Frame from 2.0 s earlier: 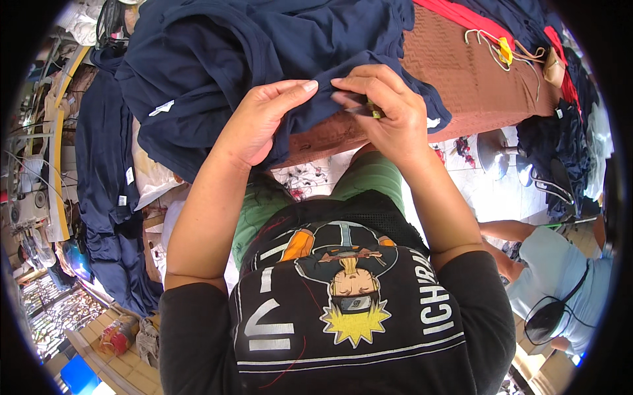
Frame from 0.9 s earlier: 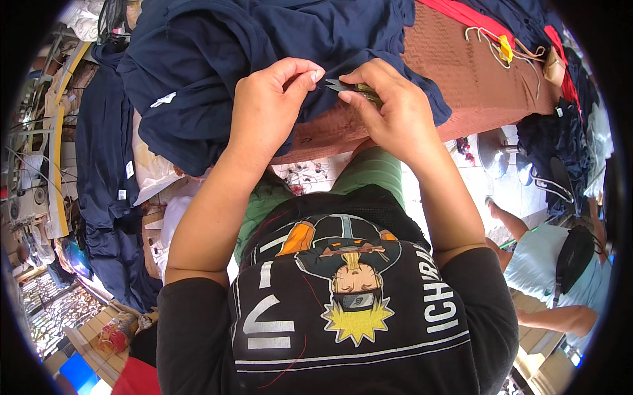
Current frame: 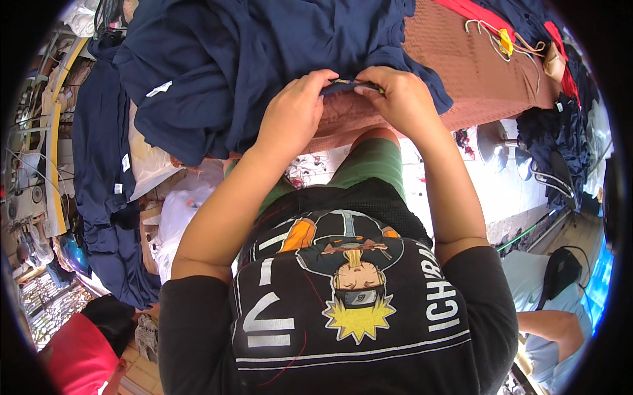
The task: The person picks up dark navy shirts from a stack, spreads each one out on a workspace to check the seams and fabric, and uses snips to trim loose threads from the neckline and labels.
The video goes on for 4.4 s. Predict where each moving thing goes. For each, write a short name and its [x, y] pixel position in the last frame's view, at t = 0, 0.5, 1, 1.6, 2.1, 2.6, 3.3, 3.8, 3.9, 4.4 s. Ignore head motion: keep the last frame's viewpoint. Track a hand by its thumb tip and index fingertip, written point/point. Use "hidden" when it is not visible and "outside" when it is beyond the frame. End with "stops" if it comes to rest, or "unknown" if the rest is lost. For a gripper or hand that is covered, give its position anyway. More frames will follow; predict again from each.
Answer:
navy T-shirt with colorful logo: [297, 54] [299, 49] [296, 44] [293, 42] [282, 62] [312, 37] [316, 58] [318, 63] [319, 57] [322, 62]
thread snips: [366, 86] [369, 71] [378, 70] [364, 85] [349, 100] [435, 40] [366, 87] [395, 84] [383, 102] [374, 108]
left hand: [322, 101]/[330, 79] [329, 94]/[332, 85] [320, 64]/[326, 76] [327, 93]/[325, 100] [252, 138]/[239, 127] [299, 69]/[295, 57] [313, 90]/[302, 83] [304, 128]/[307, 115] [323, 109]/[331, 92] [326, 107]/[328, 100]
right hand: [360, 89]/[361, 76] [347, 72]/[351, 63] [360, 76]/[369, 60] [354, 88]/[361, 76] [358, 98]/[338, 72] [430, 35]/[431, 23] [354, 88]/[353, 75] [368, 86]/[367, 76] [360, 105]/[360, 88] [353, 115]/[358, 99]

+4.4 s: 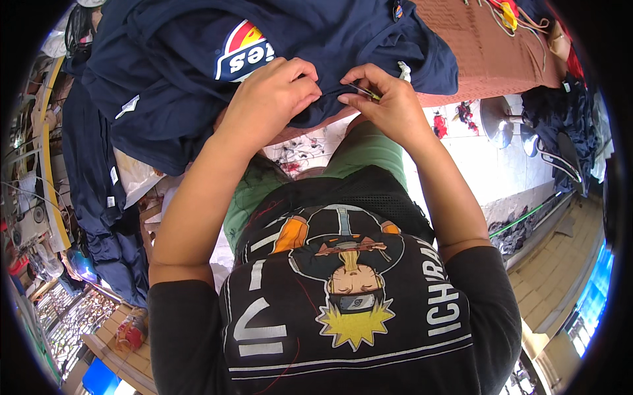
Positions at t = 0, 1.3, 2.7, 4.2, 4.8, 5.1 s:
navy T-shirt with colorful logo: [302, 44] [312, 32] [309, 38] [307, 48] [300, 41] [304, 37]
thread snips: [366, 92] [368, 80] [379, 86] [426, 55] [389, 49] [391, 54]
left hand: [310, 95]/[312, 87] [309, 115]/[306, 112] [332, 71]/[329, 73] [322, 116]/[318, 75] [272, 71]/[263, 52] [324, 78]/[321, 61]
right hand: [342, 101]/[347, 83] [360, 87]/[367, 72] [365, 93]/[365, 83] [402, 66]/[395, 42] [371, 52]/[369, 40] [373, 57]/[372, 49]

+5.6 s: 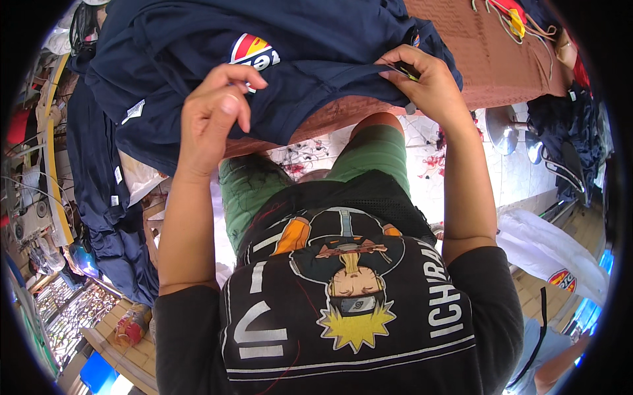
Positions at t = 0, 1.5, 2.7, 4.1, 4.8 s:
thread snips: [404, 70] [358, 74] [391, 77] [366, 79] [357, 89]
left hand: [256, 100]/[253, 114] [321, 77]/[316, 74] [272, 117]/[274, 111] [323, 95]/[324, 76] [319, 88]/[321, 87]
right hand: [386, 72]/[381, 63] [351, 78]/[349, 71] [377, 86]/[368, 63] [341, 80]/[339, 70] [351, 95]/[355, 79]

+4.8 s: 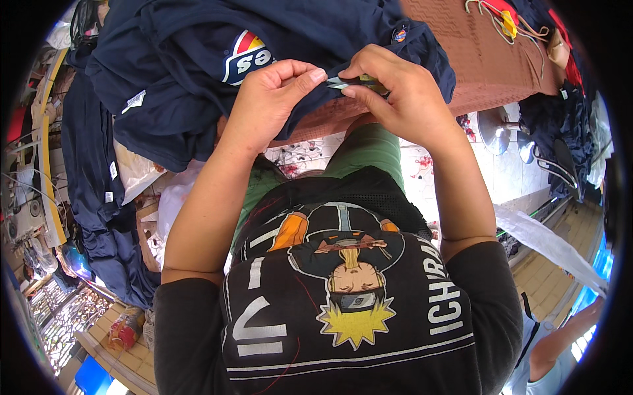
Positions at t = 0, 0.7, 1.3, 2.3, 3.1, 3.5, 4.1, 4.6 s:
navy T-shirt with colorful logo: [302, 47] [312, 58] [310, 36] [314, 24] [316, 58] [306, 49] [304, 45] [300, 40]
thread snips: [358, 83] [371, 88] [404, 79] [386, 75] [387, 65] [389, 66] stops
left hand: [321, 81]/[323, 81] [322, 152]/[321, 135] [339, 96]/[330, 67] [336, 68]/[331, 65] [219, 113]/[263, 122] [193, 72]/[227, 85] [271, 78]/[265, 74] [241, 60]/[250, 60]
right hand: [352, 89]/[356, 74] [348, 94]/[359, 107] [367, 79]/[376, 85] [370, 89]/[378, 70] [368, 71]/[363, 59] [370, 69]/[368, 60] [373, 74]/[374, 61] [375, 74]/[375, 64]

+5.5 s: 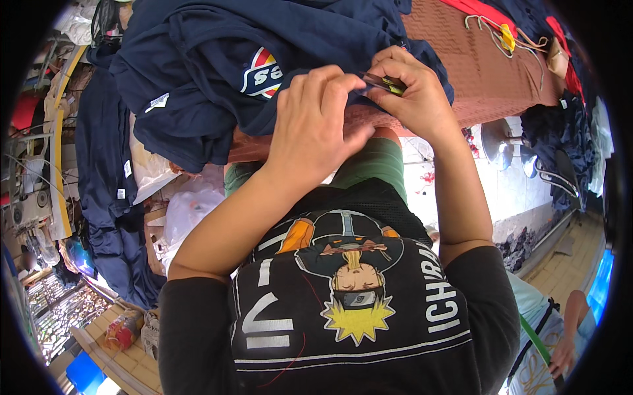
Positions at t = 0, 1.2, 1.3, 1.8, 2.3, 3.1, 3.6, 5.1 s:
navy T-shirt with colorful logo: [309, 51] [317, 49] [317, 49] [318, 48] [319, 48] [355, 38] [351, 26] [367, 26]
thread snips: [386, 84] [418, 82] [435, 72] [392, 87] [390, 89] [504, 73] hidden [441, 79]
left hand: [351, 109]/[352, 82] [338, 92]/[347, 92] [336, 92]/[346, 91] [328, 93]/[342, 92] [329, 92]/[342, 92] [323, 75]/[326, 37] [250, 27]/[262, 4] [375, 68]/[379, 60]
right hand: [369, 88]/[369, 72] [379, 77]/[378, 74] [394, 70]/[392, 68] [376, 99]/[377, 80] [375, 100]/[376, 84] [472, 45]/[477, 31] [521, 30]/[519, 20] [393, 76]/[395, 77]

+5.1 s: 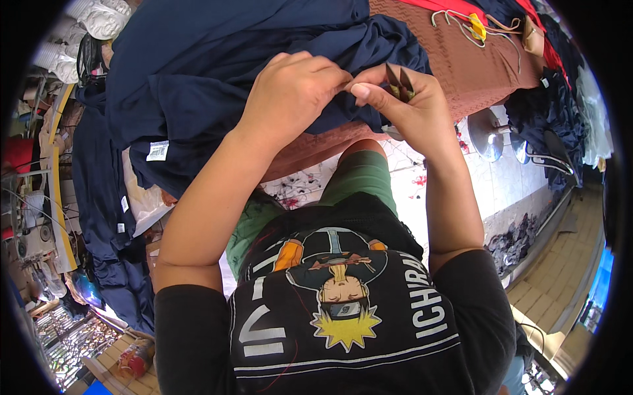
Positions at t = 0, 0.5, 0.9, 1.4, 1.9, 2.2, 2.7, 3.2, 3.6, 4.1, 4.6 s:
navy T-shirt with colorful logo: [321, 47] [330, 79] [315, 51] [317, 56] [316, 55] [317, 54] [315, 57] [316, 60] [316, 58] [320, 54] [321, 53]
thread snips: [401, 87] [368, 110] [382, 94] [390, 66] [393, 76] [381, 85] [387, 62] [394, 90] [380, 92] [377, 92] [374, 92]
left hand: [337, 87]/[340, 78] [328, 61]/[328, 59] [337, 91]/[338, 64] [345, 104]/[344, 86] [333, 83]/[330, 83] [344, 88]/[341, 80] [348, 99]/[344, 90] [341, 90]/[338, 91] [341, 88]/[337, 89] [339, 83]/[336, 85] [340, 79]/[337, 83]
right hand: [351, 93]/[356, 93] [334, 120]/[348, 108] [352, 91]/[349, 89] [361, 64]/[356, 69] [352, 83]/[349, 77] [345, 94]/[351, 92] [349, 71]/[347, 73] [388, 96]/[386, 84] [374, 99]/[372, 87] [369, 101]/[367, 89] [364, 98]/[362, 87]

